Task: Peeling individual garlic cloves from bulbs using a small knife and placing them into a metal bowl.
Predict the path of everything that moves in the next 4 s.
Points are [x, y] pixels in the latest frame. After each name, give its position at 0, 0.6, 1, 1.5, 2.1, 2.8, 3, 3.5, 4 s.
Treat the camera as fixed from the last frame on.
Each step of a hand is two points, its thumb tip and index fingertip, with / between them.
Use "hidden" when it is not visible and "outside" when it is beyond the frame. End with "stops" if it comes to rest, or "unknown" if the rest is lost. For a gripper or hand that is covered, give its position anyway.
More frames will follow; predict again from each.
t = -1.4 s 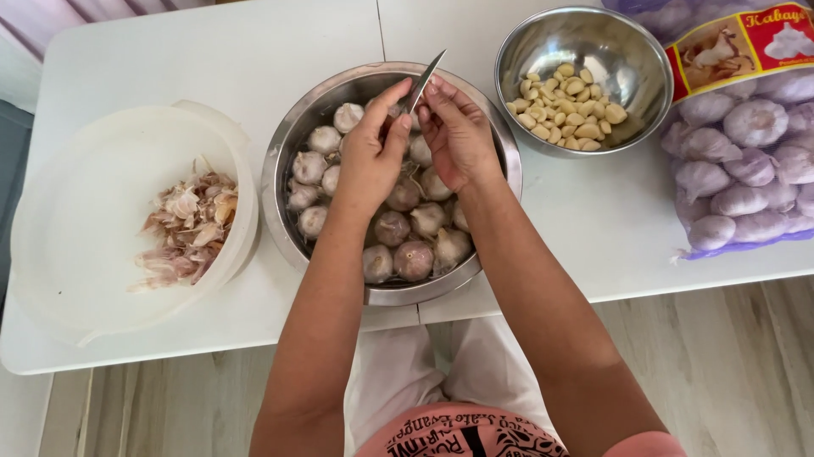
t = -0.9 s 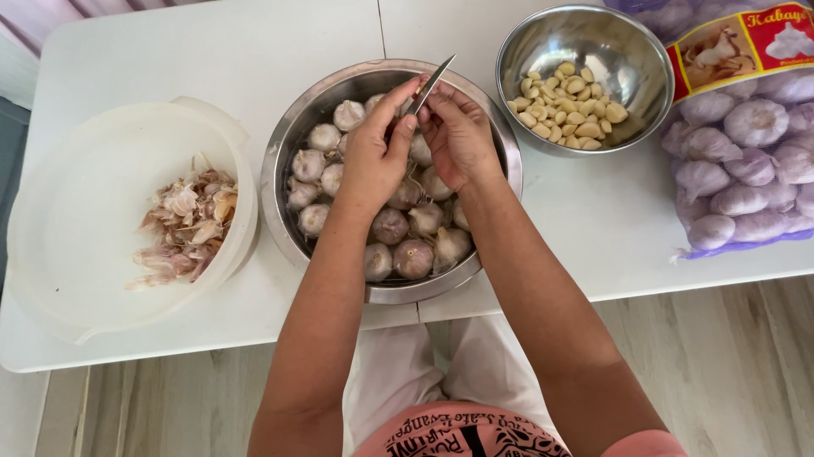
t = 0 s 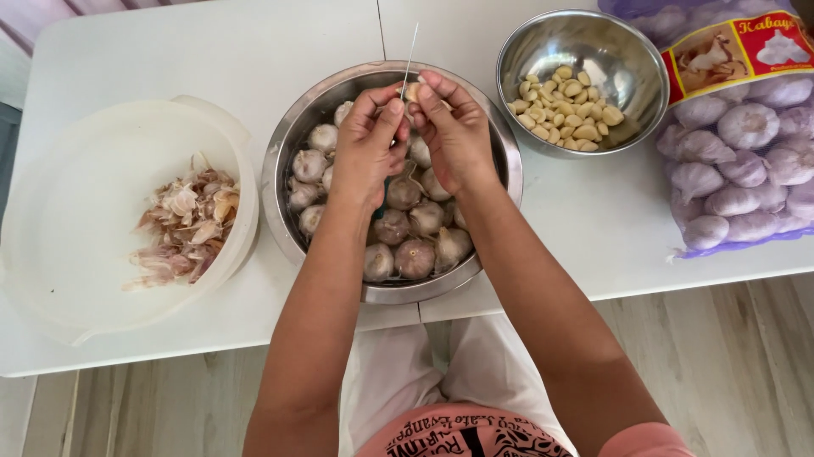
small paring knife: [402, 96] [415, 100] [401, 97] [414, 101] [403, 95] [418, 103] [422, 107] [409, 100] [418, 104]
garlic clove: [413, 91] [415, 94] [415, 94] [416, 98] [410, 110] [424, 88] [425, 88] [420, 92] [418, 90]
left hand: [398, 100]/[406, 92] [413, 110]/[415, 89] [396, 101]/[403, 94] [408, 113]/[413, 95] [399, 107]/[403, 89] [417, 119]/[417, 83] [420, 122]/[421, 80] [404, 113]/[411, 85] [415, 117]/[413, 76]
right hand: [421, 91]/[423, 75] [428, 90]/[428, 79] [425, 90]/[416, 81] [415, 99]/[421, 94] [413, 103]/[412, 90] [424, 100]/[427, 71] [427, 97]/[427, 69] [427, 96]/[426, 68] [423, 98]/[425, 76]

